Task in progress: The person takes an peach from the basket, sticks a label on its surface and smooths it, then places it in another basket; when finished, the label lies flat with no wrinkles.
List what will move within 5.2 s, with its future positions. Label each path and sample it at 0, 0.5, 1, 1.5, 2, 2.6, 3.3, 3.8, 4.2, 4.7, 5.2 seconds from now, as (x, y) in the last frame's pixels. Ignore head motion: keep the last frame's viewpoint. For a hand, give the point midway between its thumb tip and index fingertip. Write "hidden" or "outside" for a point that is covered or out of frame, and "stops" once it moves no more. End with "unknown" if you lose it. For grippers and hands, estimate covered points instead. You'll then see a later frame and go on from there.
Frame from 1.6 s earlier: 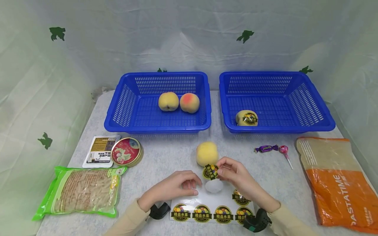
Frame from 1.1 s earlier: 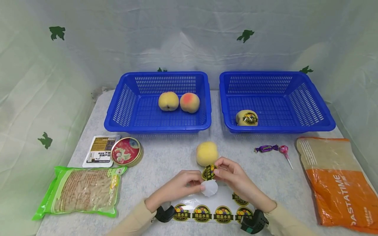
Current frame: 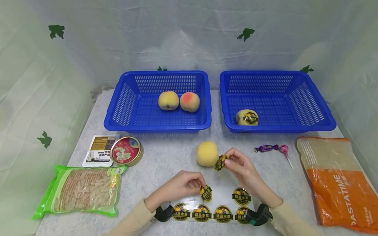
round black and gold fruit label: (220, 163) (216, 154) (215, 152) (211, 151) (209, 154) stops
left hand: (199, 190) (205, 192) (202, 194) (203, 185) (196, 155) (199, 155) (202, 150) (202, 153) (203, 154) (204, 154) (199, 150)
right hand: (219, 160) (216, 150) (214, 148) (209, 145) (206, 149) (203, 144) (209, 147) (207, 155) (210, 152) (210, 148) (210, 148)

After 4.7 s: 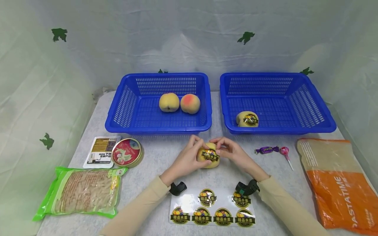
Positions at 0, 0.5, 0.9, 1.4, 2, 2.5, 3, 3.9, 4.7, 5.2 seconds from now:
yellow peach with a faint blush: (209, 156) (208, 156) (208, 156) (208, 156) (212, 155) (234, 116) (248, 89) (246, 97) (239, 105) (239, 105)
round black and gold fruit label: (210, 155) (210, 155) (210, 155) (210, 155) (215, 154) (236, 113) (252, 84) (250, 94) (244, 102) (243, 102)
left hand: (204, 156) (199, 152) (200, 150) (204, 155) (209, 154) (231, 115) (244, 86) (243, 95) (234, 97) (233, 99)
right hand: (210, 150) (210, 149) (215, 149) (243, 144) (266, 133) stops

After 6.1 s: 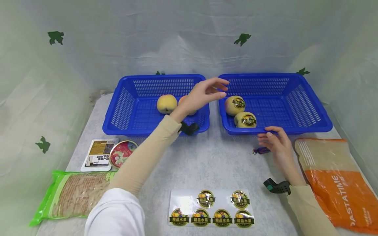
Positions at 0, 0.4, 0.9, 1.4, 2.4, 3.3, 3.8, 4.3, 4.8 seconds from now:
yellow peach with a red patch: (187, 104) (187, 104) (187, 104) (187, 104) (187, 106) (179, 98) (180, 94) (190, 110) (204, 129)
left hand: (221, 89) (184, 114) (159, 136) (152, 125) stops
right hand: (261, 131) (253, 133) (231, 120) (196, 92) (173, 101) (171, 93) (174, 87) (188, 99) (201, 125)

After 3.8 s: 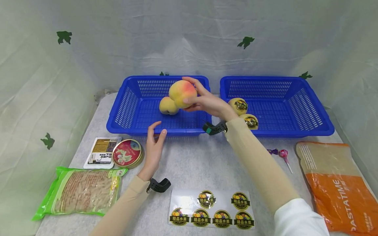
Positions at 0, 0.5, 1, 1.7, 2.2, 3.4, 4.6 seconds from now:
yellow peach with a red patch: (183, 94) (193, 111) (206, 130) (212, 159) (210, 161) stops
left hand: (158, 126) (157, 126) (158, 127) (157, 127) (158, 126) (179, 167) (189, 196)
right hand: (178, 88) (191, 99) (203, 126) (205, 158) (203, 165) (215, 166) (203, 190)

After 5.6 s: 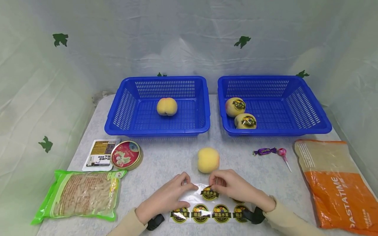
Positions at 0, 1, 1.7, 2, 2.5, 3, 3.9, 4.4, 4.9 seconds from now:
round black and gold fruit label: (210, 193) (209, 161) (211, 161) (211, 162) (211, 161) (211, 160) (209, 160) (208, 160) (206, 160)
left hand: (189, 197) (198, 161) (202, 159) (202, 158) (200, 157) (206, 161) (205, 160) stops
right hand: (205, 187) (204, 154) (207, 154) (209, 154) (209, 155) (209, 161) (209, 153) (210, 155) (212, 155)

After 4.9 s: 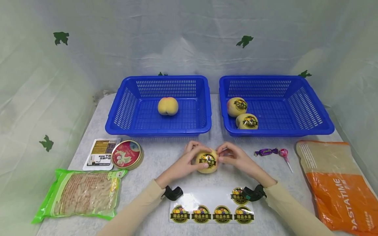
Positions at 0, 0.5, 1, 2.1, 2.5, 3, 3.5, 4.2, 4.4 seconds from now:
yellow peach with a red patch: (207, 161) (208, 159) (228, 135) (275, 107) (273, 118) (268, 122) stops
round black and gold fruit label: (207, 161) (209, 159) (228, 134) (278, 103) (278, 114) (272, 122) stops
left hand: (204, 159) (204, 160) (222, 135) (274, 105) (272, 116) (262, 118) (259, 109) (223, 130) (206, 133)
right hand: (213, 155) (240, 147) (264, 135) (269, 135) (269, 135) (269, 135) (268, 135) (257, 134) (248, 133)

